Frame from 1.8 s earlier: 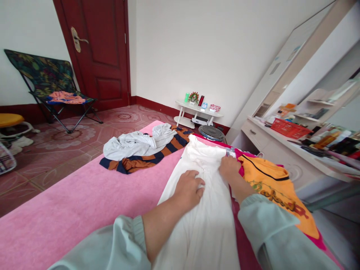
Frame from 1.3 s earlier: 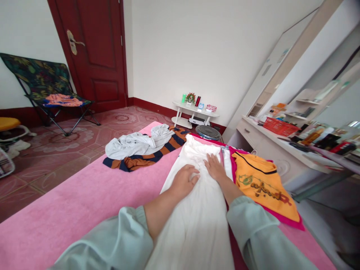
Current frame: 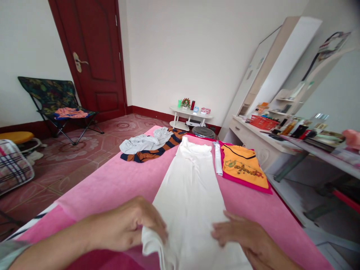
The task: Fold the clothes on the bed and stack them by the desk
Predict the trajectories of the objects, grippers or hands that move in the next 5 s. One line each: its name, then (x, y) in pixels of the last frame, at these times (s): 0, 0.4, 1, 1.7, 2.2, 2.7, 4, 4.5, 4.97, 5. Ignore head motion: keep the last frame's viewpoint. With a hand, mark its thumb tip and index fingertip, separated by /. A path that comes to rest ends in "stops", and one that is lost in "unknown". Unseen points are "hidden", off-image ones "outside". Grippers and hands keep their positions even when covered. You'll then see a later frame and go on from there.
white Popeye T-shirt: (190, 202) (191, 192) (191, 183) (193, 182) (192, 180) (192, 178) (194, 177) (199, 176) (190, 176) (192, 175)

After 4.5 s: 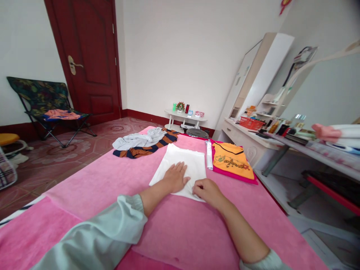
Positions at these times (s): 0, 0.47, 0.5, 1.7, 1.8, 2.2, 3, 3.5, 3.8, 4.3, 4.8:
white Popeye T-shirt: (190, 169) (181, 170) (182, 169) (179, 168) (180, 168) (174, 171) (169, 159) (164, 156) (175, 169) (180, 176) (191, 177)
left hand: (190, 178)/(188, 167) (180, 169)/(180, 160) (181, 170)/(181, 161) (183, 171)/(180, 162) (180, 170)/(179, 163) (165, 168)/(158, 167) (166, 150)/(168, 152) (193, 172)/(200, 170) (198, 191)/(201, 192) (164, 166)/(156, 169) (185, 172)/(188, 170)
right hand: (196, 189)/(196, 196) (183, 173)/(188, 165) (183, 173)/(188, 165) (188, 168)/(188, 160) (187, 169)/(187, 161) (187, 168)/(186, 163) (174, 141)/(172, 142) (197, 153)/(196, 152) (205, 168)/(205, 163) (199, 173)/(202, 168) (198, 167)/(195, 164)

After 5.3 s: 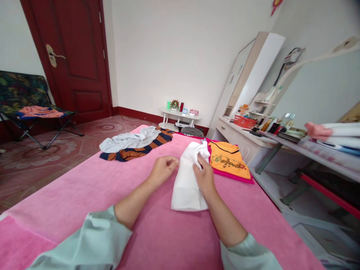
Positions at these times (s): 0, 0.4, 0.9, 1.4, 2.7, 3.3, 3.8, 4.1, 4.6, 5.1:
white Popeye T-shirt: (188, 178) (232, 143) (227, 155) (226, 150) (229, 154) (230, 159) stops
light gray T-shirt: (129, 140) (129, 140) (129, 140) (129, 140) (129, 140) (129, 140) (132, 139) (132, 140) (156, 161) (176, 173)
left hand: (179, 163)/(180, 168) (171, 168)/(172, 171) (172, 168)/(172, 172) (172, 168)/(173, 172) (171, 169)/(173, 171) (154, 158)/(157, 151) (132, 148)/(127, 141) (129, 151)/(128, 149) (190, 173)/(193, 168) (154, 156)/(152, 154)
right hand: (195, 165)/(192, 158) (234, 135)/(232, 130) (245, 154)/(244, 151) (225, 164)/(224, 157) (218, 158)/(222, 153) (177, 177)/(178, 169) (178, 177)/(179, 170) (179, 177)/(179, 170) (189, 165)/(185, 162) (205, 166)/(208, 160)

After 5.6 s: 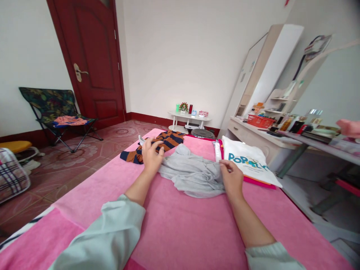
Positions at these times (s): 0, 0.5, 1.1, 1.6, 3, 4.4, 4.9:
light gray T-shirt: (190, 173) (194, 166) (206, 162) (199, 165) (186, 182) (225, 182) (193, 138)
left hand: (163, 148)/(163, 144) (185, 172)/(187, 160) (171, 151)/(174, 152) (160, 144)/(163, 146) (182, 137)/(189, 141) (203, 209)/(201, 205) unknown
right hand: (221, 165)/(220, 162) (218, 166)/(218, 165) (265, 161)/(270, 156) (250, 157)/(252, 156) unknown

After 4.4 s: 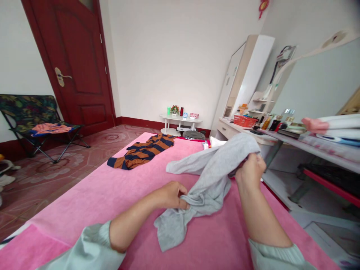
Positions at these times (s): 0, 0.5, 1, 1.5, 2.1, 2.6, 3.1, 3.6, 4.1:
light gray T-shirt: (209, 180) (173, 140) (195, 145) (202, 161) (197, 158) (199, 159) (179, 197) (182, 197) (184, 179)
right hand: (250, 149)/(248, 151) (275, 134)/(280, 127) (213, 131)/(219, 127) (223, 189)/(216, 180) (210, 173)/(209, 172) (223, 164)/(225, 165) (222, 246)/(223, 237) (204, 185)/(203, 184) (206, 194)/(204, 192)

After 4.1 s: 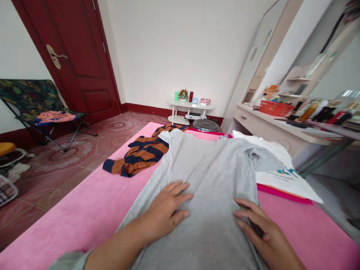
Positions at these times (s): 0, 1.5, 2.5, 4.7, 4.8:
light gray T-shirt: (204, 195) (209, 196) (199, 183) (200, 218) (199, 208)
left hand: (187, 215)/(194, 196) (151, 186)/(153, 183) (160, 127)/(158, 117) (143, 232)/(155, 219) (179, 190)/(186, 180)
right hand: (239, 222)/(234, 216) (275, 181)/(271, 175) (241, 133)/(247, 125) unknown

